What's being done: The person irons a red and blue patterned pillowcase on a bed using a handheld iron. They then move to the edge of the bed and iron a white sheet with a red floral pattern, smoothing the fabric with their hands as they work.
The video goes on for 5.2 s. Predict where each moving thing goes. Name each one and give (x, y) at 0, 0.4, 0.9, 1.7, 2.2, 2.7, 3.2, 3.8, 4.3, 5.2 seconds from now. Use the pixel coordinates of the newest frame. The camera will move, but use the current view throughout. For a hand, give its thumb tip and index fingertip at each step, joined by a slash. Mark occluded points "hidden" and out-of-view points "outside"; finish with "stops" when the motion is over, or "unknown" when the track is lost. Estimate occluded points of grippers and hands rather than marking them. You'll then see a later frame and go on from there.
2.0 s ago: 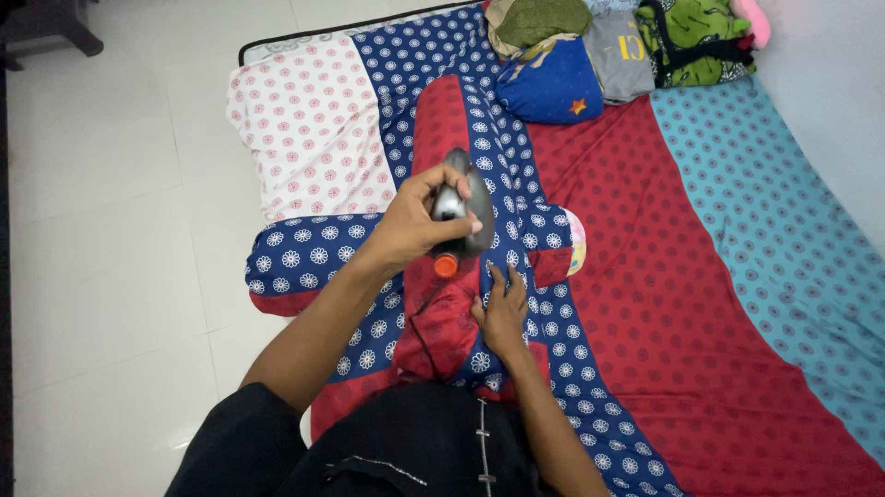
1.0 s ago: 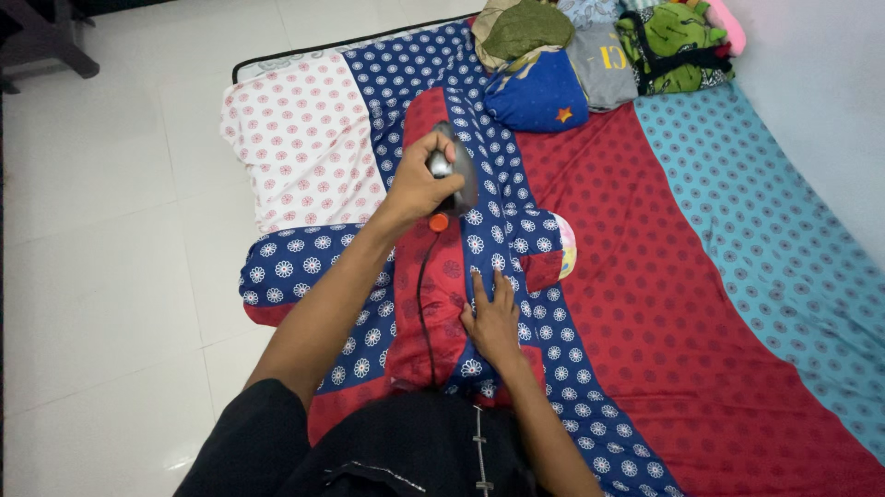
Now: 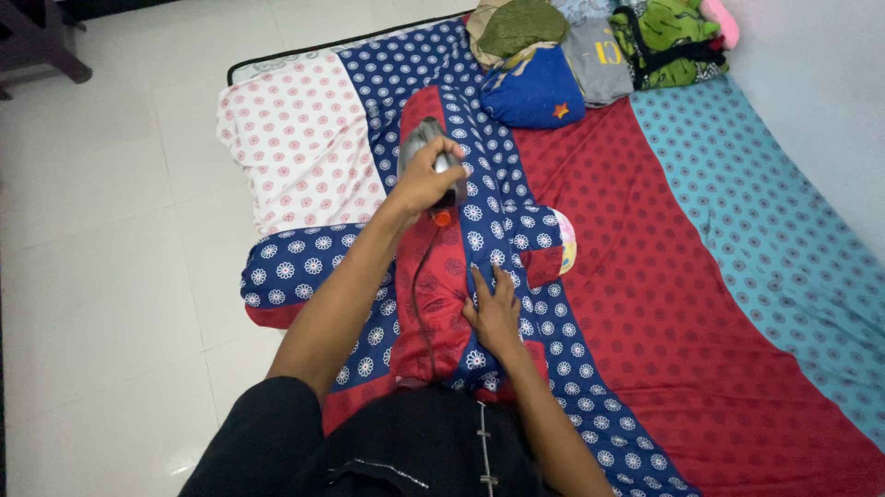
gray and orange handheld vacuum cleaner: (430, 164) (451, 210) (448, 191) (400, 189) (439, 216) (463, 186) (465, 175) (465, 221) (450, 231) (454, 157)
left hand: (465, 174)/(459, 161) (474, 230)/(485, 170) (476, 209)/(484, 154) (421, 195)/(412, 180) (454, 235)/(443, 204) (472, 208)/(466, 194) (480, 193)/(472, 183) (481, 273)/(482, 223) (456, 251)/(452, 233) (470, 163)/(458, 153)

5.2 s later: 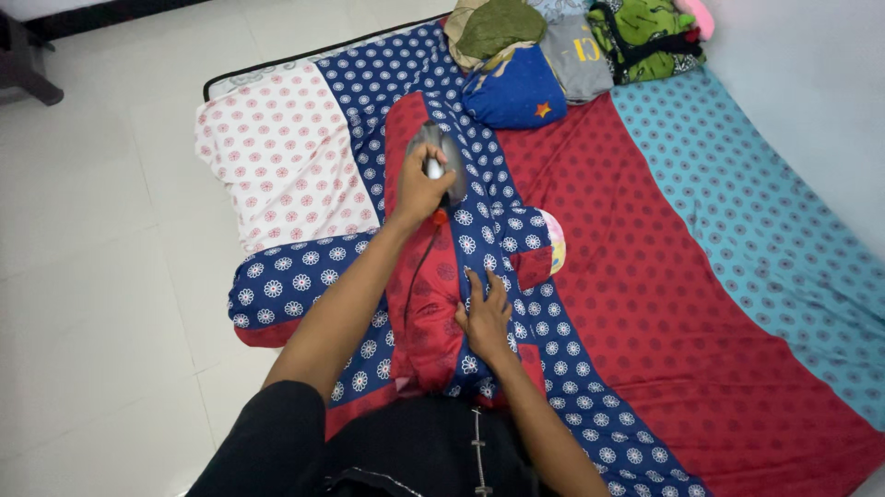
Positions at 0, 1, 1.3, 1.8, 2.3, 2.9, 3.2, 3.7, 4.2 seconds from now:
gray and orange handheld vacuum cleaner: (437, 167) (436, 213) (442, 237) (437, 279) (429, 288) (432, 275) (424, 281) (367, 270) (319, 254)
red and blue patterned bolster pillow: (445, 247) (447, 243) (449, 241) (449, 234) (470, 235) (476, 235) (472, 235) (450, 245) (439, 250)
left hand: (453, 173)/(441, 163) (452, 233)/(435, 228) (455, 260)/(437, 256) (439, 301)/(411, 295) (420, 310)/(395, 306) (427, 293)/(404, 287) (415, 296)/(393, 292) (359, 282)/(331, 281) (315, 267)/(282, 271)
right hand: (457, 308)/(470, 272) (469, 304)/(481, 271) (481, 299)/(494, 272) (495, 292)/(507, 268) (532, 292)/(536, 290) (502, 296)/(532, 269) (476, 318)/(544, 264) (477, 316)/(488, 287) (506, 310)/(508, 322)

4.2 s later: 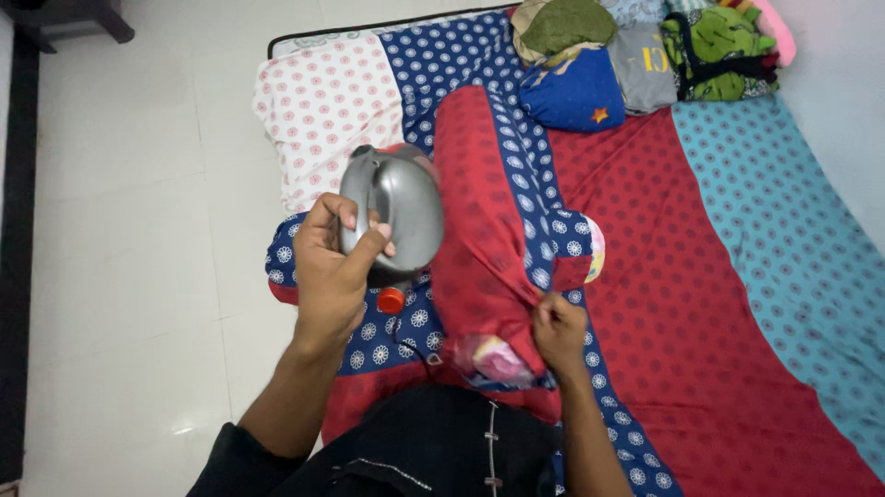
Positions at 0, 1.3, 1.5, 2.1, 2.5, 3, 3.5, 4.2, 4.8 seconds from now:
gray and orange handheld vacuum cleaner: (391, 215) (479, 185) (493, 202) (540, 263) (525, 199) (525, 188) (534, 257) (503, 166) (496, 187)
red and blue patterned bolster pillow: (492, 235) (516, 231) (520, 231) (504, 226) (497, 236) (498, 238) (490, 223) (495, 235) (502, 239)
left hand: (385, 228)/(354, 226) (476, 178)/(453, 172) (492, 205)/(469, 186) (551, 315)/(542, 275) (545, 229)/(533, 202) (546, 213)/(539, 186) (575, 317)/(577, 250) (545, 192)/(539, 158) (509, 208)/(501, 173)
right hand: (543, 305)/(544, 318) (567, 323)/(564, 318) (566, 322)/(564, 318) (540, 327)/(549, 324) (537, 332)/(533, 329) (539, 330)/(536, 329) (520, 335)/(519, 328) (527, 337)/(524, 336) (534, 338)/(530, 336)

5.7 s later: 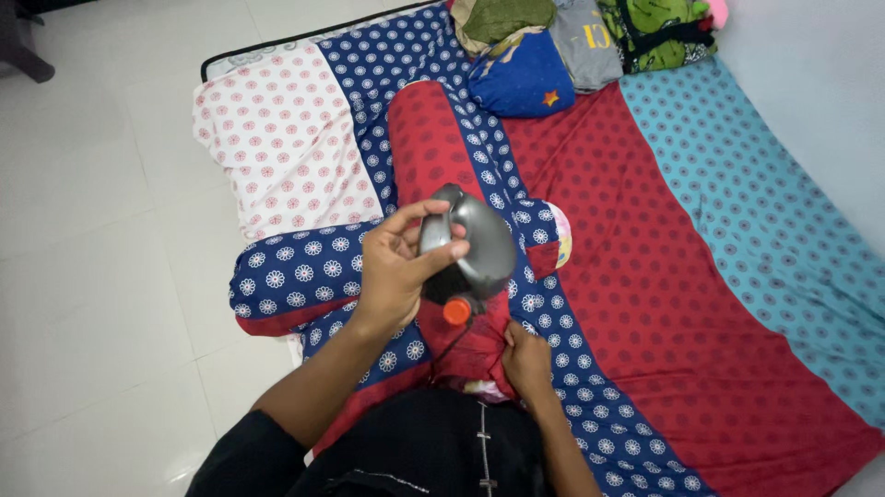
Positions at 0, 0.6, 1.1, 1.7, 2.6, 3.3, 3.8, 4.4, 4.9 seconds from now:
gray and orange handheld vacuum cleaner: (466, 247) (479, 201) (494, 208) (500, 260) (510, 272) (554, 320) (542, 311) stops
left hand: (460, 249)/(447, 207) (477, 203)/(465, 172) (504, 227)/(495, 197) (542, 346)/(537, 312) (495, 328)/(494, 325) (493, 319)/(473, 271) (493, 323)/(495, 308) (498, 346)/(504, 323) (493, 342)/(507, 329)
right hand: (514, 338)/(510, 341) (513, 335)/(507, 333) (517, 333)/(513, 333) (565, 314)/(557, 302) (533, 318)/(532, 302) (600, 354)/(611, 307) (583, 364)/(589, 321) (595, 338)/(591, 322) (599, 334)/(600, 322)

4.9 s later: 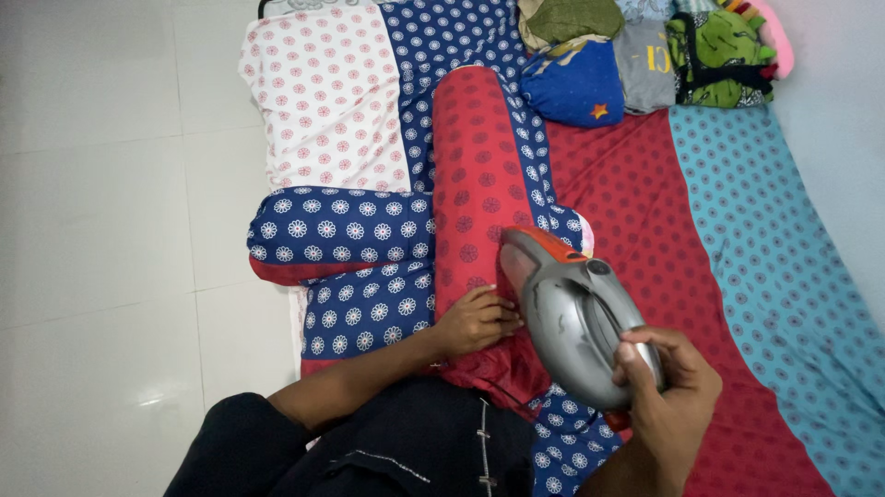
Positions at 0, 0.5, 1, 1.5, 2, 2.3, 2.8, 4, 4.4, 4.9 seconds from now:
gray and orange handheld vacuum cleaner: (573, 315) (565, 298) (558, 285) (569, 294) (583, 324) (578, 325) (605, 336) (525, 286) (515, 282) (520, 314)
red and blue patterned bolster pillow: (484, 228) (484, 224) (485, 223) (484, 233) (487, 232) (487, 232) (491, 228) (449, 222) stops
left hand: (504, 335)/(522, 325) (505, 336)/(519, 329) (515, 337)/(522, 332) (484, 273)/(486, 276) (478, 218)/(433, 213) (469, 222)/(449, 227) (452, 232)/(455, 229) (473, 315)/(474, 324) (413, 247)/(394, 250) (432, 188)/(440, 157)
right hand: (627, 346)/(630, 335) (599, 330)/(614, 324) (590, 307)/(602, 301) (601, 319)/(615, 315) (626, 360)/(639, 357) (619, 359)/(634, 354) (665, 389)/(681, 383) (569, 319)/(585, 282) (552, 321)/(564, 282) (558, 380)/(563, 335)

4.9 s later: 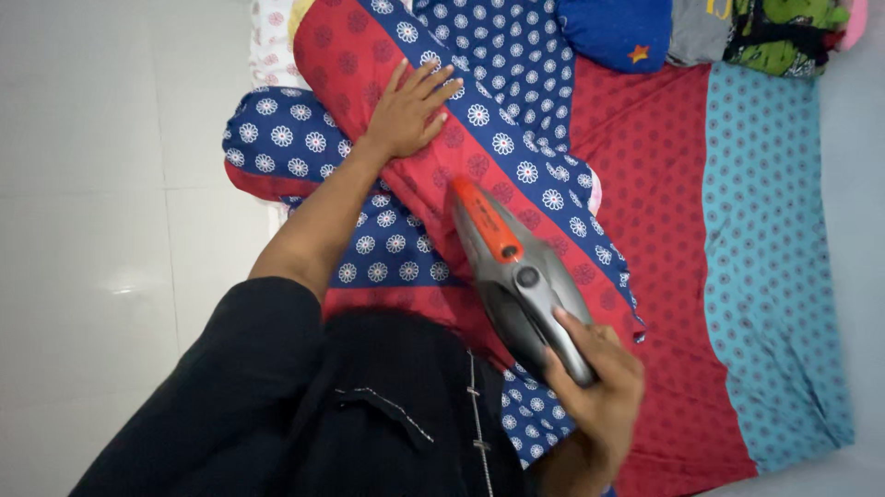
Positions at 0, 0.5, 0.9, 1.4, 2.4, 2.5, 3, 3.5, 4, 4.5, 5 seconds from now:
gray and orange handheld vacuum cleaner: (521, 280) (539, 261) (545, 262) (546, 266) (610, 317) (586, 295) (568, 285) (539, 281) (570, 313) (541, 262) (609, 352)
red and blue patterned bolster pillow: (460, 160) (460, 165) (457, 170) (459, 175) (460, 178) (460, 180) (458, 177) (457, 178) (457, 180) (457, 186) (460, 189)
left hand: (443, 118)/(458, 82) (438, 124)/(454, 92) (437, 126)/(454, 93) (436, 135)/(450, 102) (435, 119)/(440, 88) (433, 117)/(438, 90) (429, 118)/(432, 87) stops
right hand: (548, 355)/(564, 311) (582, 319)/(600, 281) (595, 308)/(616, 278) (599, 297)/(617, 275) (668, 365)/(684, 346) (639, 333)/(657, 312) (624, 329)/(641, 305) (587, 314)/(607, 288) (618, 355)/(642, 329) (590, 297)/(610, 272) (656, 412)/(681, 386)

